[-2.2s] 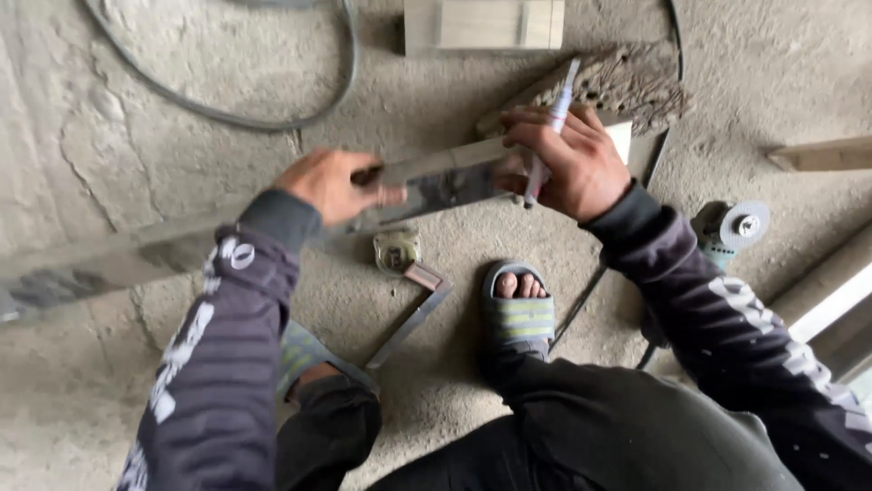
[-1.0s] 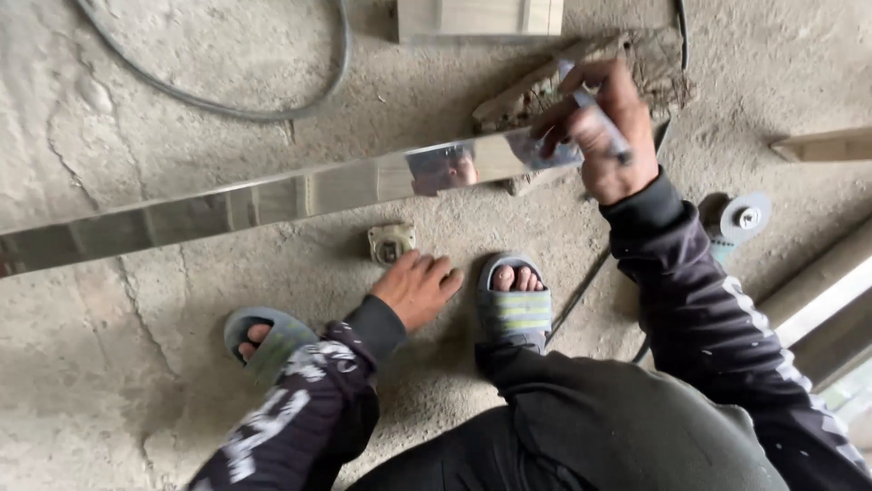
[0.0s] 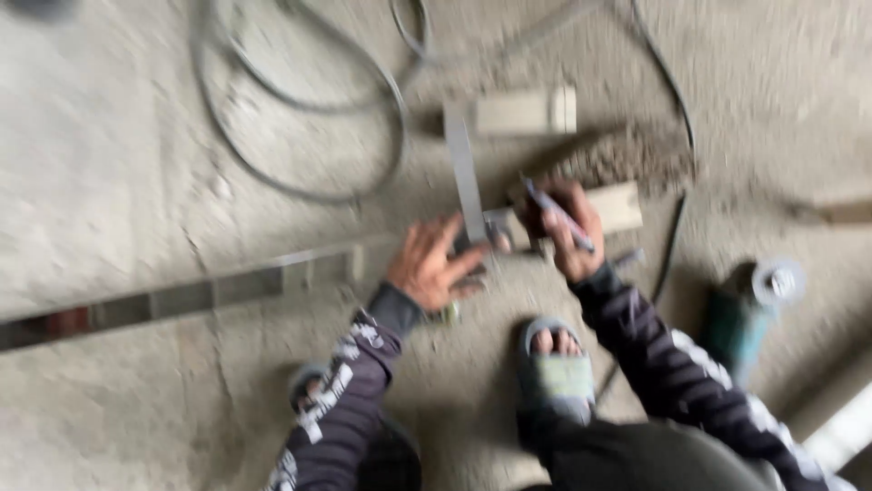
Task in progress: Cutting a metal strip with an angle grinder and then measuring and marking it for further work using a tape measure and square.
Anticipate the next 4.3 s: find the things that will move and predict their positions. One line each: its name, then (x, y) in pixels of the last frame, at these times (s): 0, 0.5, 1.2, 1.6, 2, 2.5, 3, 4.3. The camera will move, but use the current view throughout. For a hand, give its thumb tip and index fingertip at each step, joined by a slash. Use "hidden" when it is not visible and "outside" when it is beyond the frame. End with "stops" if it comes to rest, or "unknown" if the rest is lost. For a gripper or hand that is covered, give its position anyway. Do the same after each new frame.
white marker pen: (559, 215) (560, 217) (558, 223) (545, 245) (540, 246) (537, 244) (545, 282) outside
metal try square: (467, 198) (478, 199) (478, 194) (479, 195) (480, 194) (481, 193) (482, 198) (509, 334)
left hand: (473, 287)/(486, 246) (483, 279)/(484, 239) (483, 284)/(482, 235) (484, 273)/(484, 237) (485, 274)/(482, 238) (486, 279)/(484, 239) (488, 275)/(484, 239) (459, 262)/(448, 214)
right hand: (550, 212)/(537, 191) (545, 204)/(539, 188) (539, 215)/(540, 201) (517, 230)/(526, 221) (515, 231)/(522, 224) (512, 232)/(519, 224) (513, 279)/(520, 266) (538, 353)/(554, 334)

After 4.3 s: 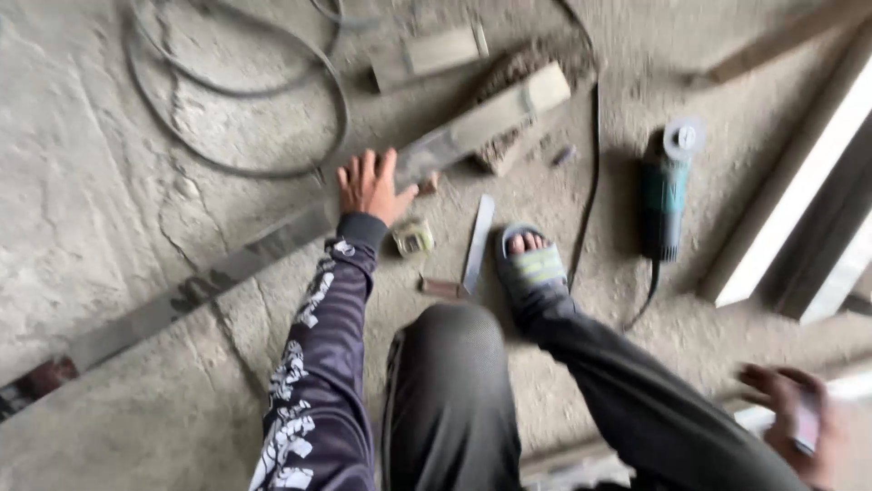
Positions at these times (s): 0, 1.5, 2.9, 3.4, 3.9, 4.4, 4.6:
long shiny steel tube: (293, 235) (348, 210) (372, 160) stops
white marker pen: (807, 420) (482, 248) (576, 140) (516, 139) (526, 120) (542, 97) (538, 91)
yellow tape measure: (413, 240) hidden (457, 169) (462, 159) (471, 150) stops
left hand: (416, 196)/(394, 154) (432, 195)/(416, 176) (441, 163)/(433, 172) (442, 159)/(440, 169) (439, 150)/(441, 163) stops
right hand: (505, 258)/(513, 237) (477, 254)/(479, 253) (539, 133)/(555, 114) (485, 143)/(498, 144) (492, 139)/(501, 127) (502, 102)/(497, 111) (516, 76)/(488, 110)

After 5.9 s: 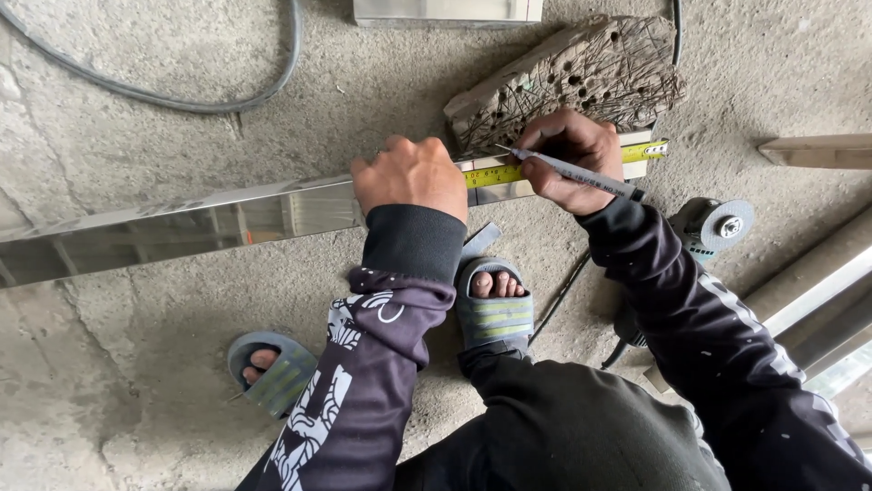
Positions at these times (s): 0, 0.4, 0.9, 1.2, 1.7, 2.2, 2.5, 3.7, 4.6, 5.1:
white marker pen: (575, 173) (574, 174) (573, 175) (571, 175) (571, 176) (572, 175) (573, 175) hidden outside outside
yellow tape measure: (477, 177) (476, 178) (476, 178) (475, 178) (475, 178) (475, 178) (475, 178) outside outside outside
short steel tube piece: (447, 11) (447, 11) (447, 11) (447, 11) (447, 11) (447, 11) (447, 11) (447, 11) (447, 11) outside
left hand: (436, 157)/(432, 170) (438, 156)/(429, 172) (439, 154)/(428, 174) (441, 153)/(427, 174) (446, 153)/(426, 174) (443, 153)/(425, 174) (446, 154)/(424, 175) outside outside outside
right hand: (511, 157)/(515, 148) (513, 161)/(519, 155) (513, 161)/(516, 152) (514, 161)/(516, 153) (513, 163)/(517, 153) (514, 163)/(518, 155) (514, 162)/(518, 154) outside outside (457, 10)/outside

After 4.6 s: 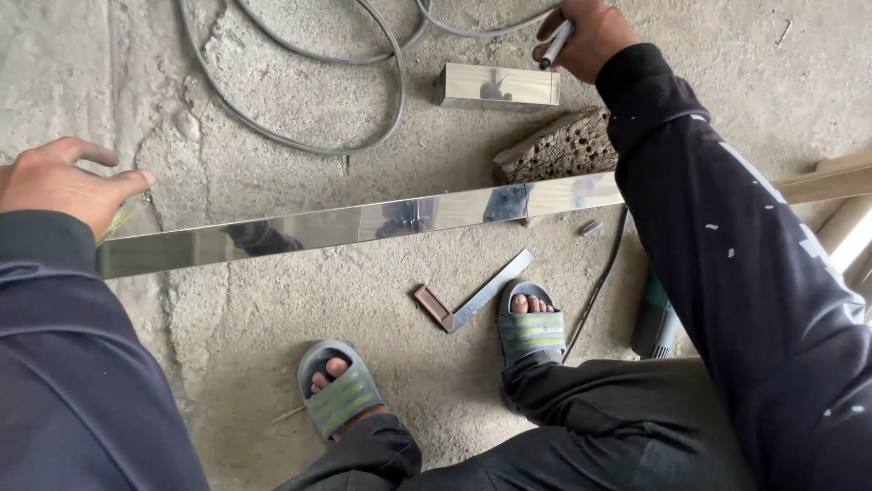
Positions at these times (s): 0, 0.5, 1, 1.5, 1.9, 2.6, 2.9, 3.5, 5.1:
white marker pen: (557, 42) (501, 81) (416, 207) (478, 119) (536, 181) (545, 187) (537, 184) (534, 186) (567, 134)
yellow tape measure: (116, 215) (82, 262) (64, 246) (355, 192) (456, 185) (435, 212) (445, 211) (447, 210) (379, 186)
short steel tube piece: (499, 87) (483, 81) (408, 222) (463, 214) stops
left hand: (152, 172)/(118, 169) (113, 226)/(82, 230) (95, 190)/(75, 199) (387, 202)/(360, 90) (477, 210)/(465, 163) (410, 212)/(410, 231) (414, 210)/(414, 219) (418, 209)/(413, 215) (339, 183)/(334, 177)
right hand: (544, 50)/(543, 44) (501, 99)/(490, 66) (427, 221)/(403, 190) (430, 131)/(424, 109) (494, 180)/(490, 177) (518, 203)/(517, 194) (512, 197)/(510, 189) (511, 199)/(511, 194) (529, 134)/(538, 121)

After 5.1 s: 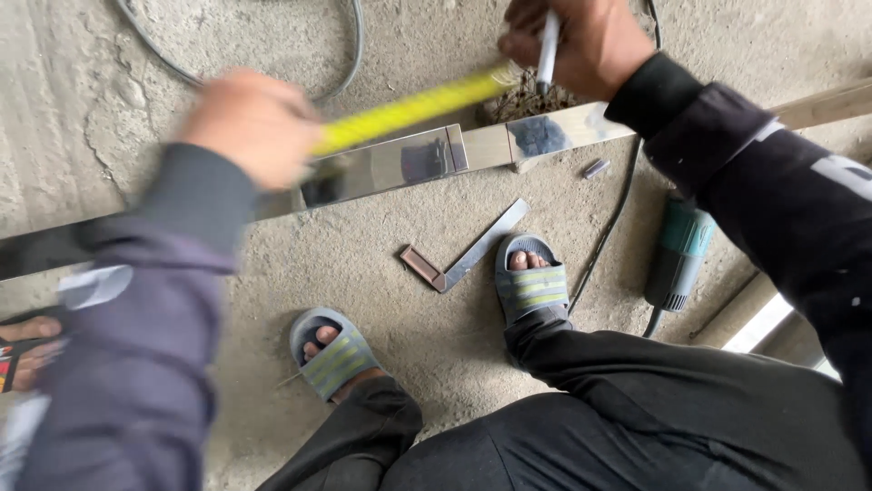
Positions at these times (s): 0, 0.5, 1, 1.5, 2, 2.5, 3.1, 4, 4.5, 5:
white marker pen: (549, 45) (389, 101) (548, 10) (614, 111) (594, 110) stops
yellow tape measure: (334, 135) (18, 234) (459, 163) (486, 140) stops
short steel tube piece: (383, 165) (365, 122) outside outside outside outside outside hidden hidden hidden
left hand: (292, 136)/(290, 130) (48, 209)/(50, 228) (435, 159)/(436, 172) (456, 138)/(455, 153) (460, 135)/(457, 151) (471, 130)/(461, 145) (473, 126)/(461, 143) (469, 131)/(459, 142) (473, 127)/(460, 143) (457, 131)/(457, 147)
right hand: (501, 50)/(511, 32) (402, 104)/(384, 95) (523, 53)/(535, 18) (578, 91)/(558, 95) (547, 99)/(543, 98) (545, 108)/(547, 100) (540, 112)/(545, 103) (535, 115)/(539, 110) (529, 118)/(533, 112) (540, 118)/(551, 115)

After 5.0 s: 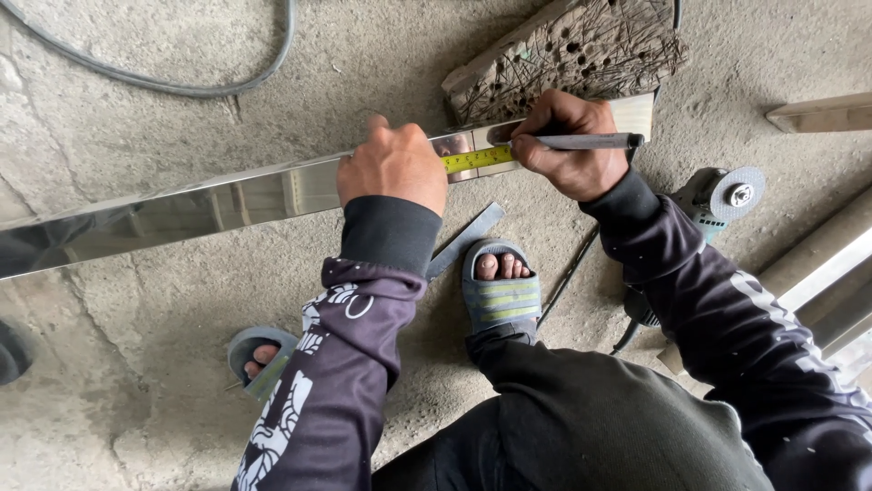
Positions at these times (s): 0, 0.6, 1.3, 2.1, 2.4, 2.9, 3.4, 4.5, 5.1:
left hand: (412, 152)/(414, 166) (400, 149)/(399, 170) (397, 157)/(393, 165) (393, 145)/(392, 165) stops
right hand: (511, 144)/(526, 142) (505, 146)/(520, 142) (507, 139)/(522, 140) (506, 145)/(517, 140) (504, 143)/(517, 138) (506, 146)/(519, 141) (506, 145)/(520, 141) (517, 120)/(550, 132) (512, 122)/(542, 134)

